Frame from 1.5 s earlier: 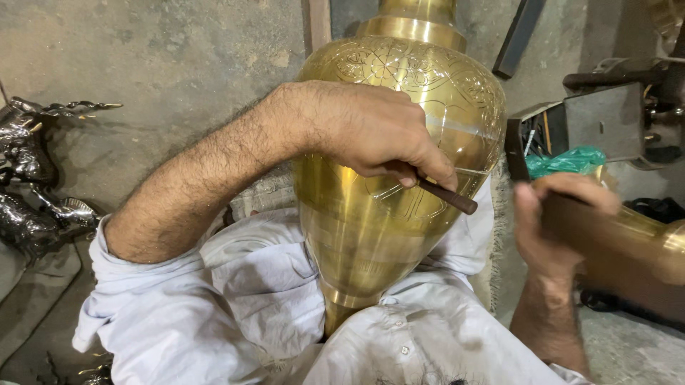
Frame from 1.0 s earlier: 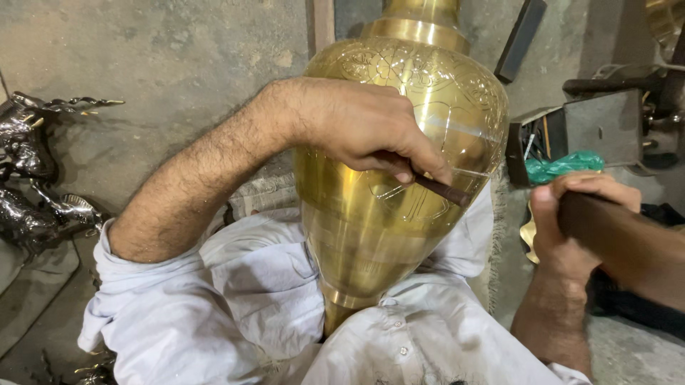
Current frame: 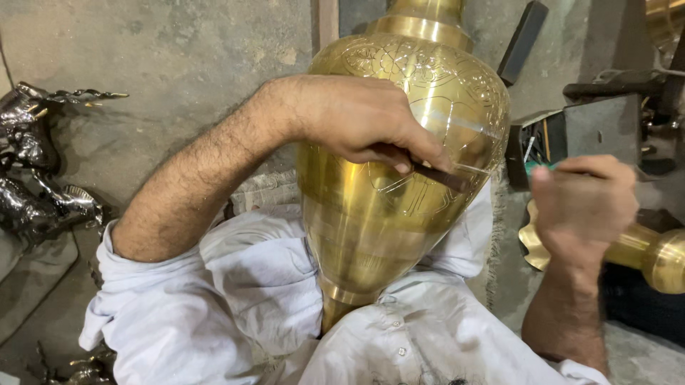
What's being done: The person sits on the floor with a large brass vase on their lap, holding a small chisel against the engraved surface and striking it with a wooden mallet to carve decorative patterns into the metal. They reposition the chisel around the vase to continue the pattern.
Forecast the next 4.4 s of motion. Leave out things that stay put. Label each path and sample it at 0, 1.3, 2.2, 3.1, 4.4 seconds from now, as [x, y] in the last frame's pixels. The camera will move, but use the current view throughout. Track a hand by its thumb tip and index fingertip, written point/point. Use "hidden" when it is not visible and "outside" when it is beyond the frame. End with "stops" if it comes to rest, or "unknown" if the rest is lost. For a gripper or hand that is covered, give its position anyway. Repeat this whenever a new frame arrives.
small dark metal chisel: [439, 176] [405, 107] [377, 96] [373, 108] [366, 120]
wooden mallet stick: [573, 203] [510, 61] outside outside outside
left hand: [411, 179]/[453, 173] [389, 136]/[403, 94] [374, 131]/[373, 83] [371, 138]/[369, 94] [369, 146]/[366, 104]
right hand: [530, 169]/[568, 164] [541, 103]/[559, 72] [516, 32]/[535, 7] [522, 26]/outside [505, 11]/outside

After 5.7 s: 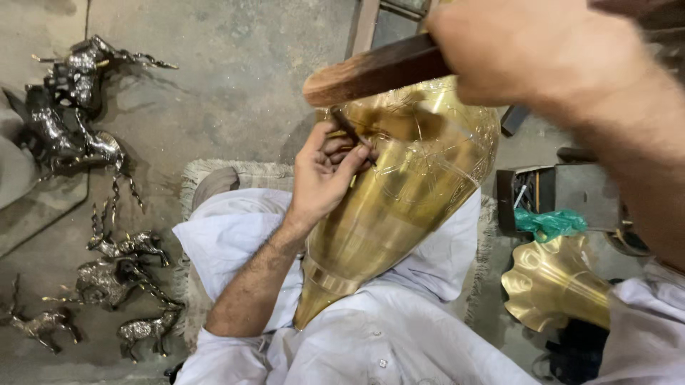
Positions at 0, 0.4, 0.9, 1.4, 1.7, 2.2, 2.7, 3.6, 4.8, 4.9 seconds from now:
small dark metal chisel: [349, 128] [422, 130] [452, 155] [460, 160] [455, 162] [450, 160] [445, 154] [453, 157] [437, 159] [431, 160]
wooden mallet stick: [391, 66] [537, 113] [505, 179] [578, 186] [587, 187] [543, 186] [585, 185] [591, 185] [582, 182] [505, 179]
left hand: [364, 147]/[355, 121] [410, 153]/[430, 117] [428, 169]/[464, 146] [430, 170]/[461, 153] [424, 170]/[456, 155] [420, 169]/[453, 152] [422, 166]/[454, 146] [426, 168]/[458, 150] [410, 169]/[444, 151] [411, 172]/[444, 154]
right hand: [483, 54]/[479, 46] [488, 157]/[509, 138] [507, 195]/[524, 180] [544, 168]/[568, 159] [521, 181]/[550, 172] [511, 171]/[530, 164] [521, 177]/[561, 164] [509, 178]/[536, 175] [531, 166]/[559, 157] [518, 170]/[524, 161]

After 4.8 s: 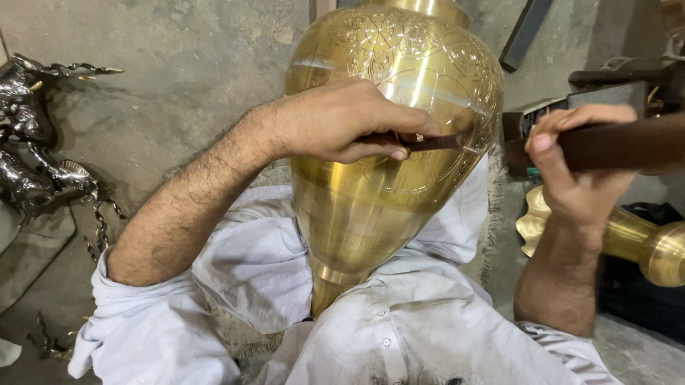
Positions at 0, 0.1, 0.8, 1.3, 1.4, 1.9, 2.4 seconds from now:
small dark metal chisel: [432, 143] [426, 147] [419, 154] [418, 155] [416, 154] [414, 167] [337, 100]
wooden mallet stick: [610, 147] [514, 142] [512, 146] [527, 149] [608, 154] [546, 155] [581, 203]
left hand: [403, 159]/[439, 132] [404, 164]/[439, 137] [394, 168]/[431, 141] [392, 170]/[425, 145] [390, 168]/[425, 145] [388, 178]/[424, 158] [339, 117]/[344, 87]
right hand: [546, 134]/[580, 117] [529, 130]/[534, 120] [523, 134]/[525, 122] [528, 137]/[559, 122] [534, 134]/[567, 117] [501, 142]/[522, 131] [495, 176]/[525, 172]

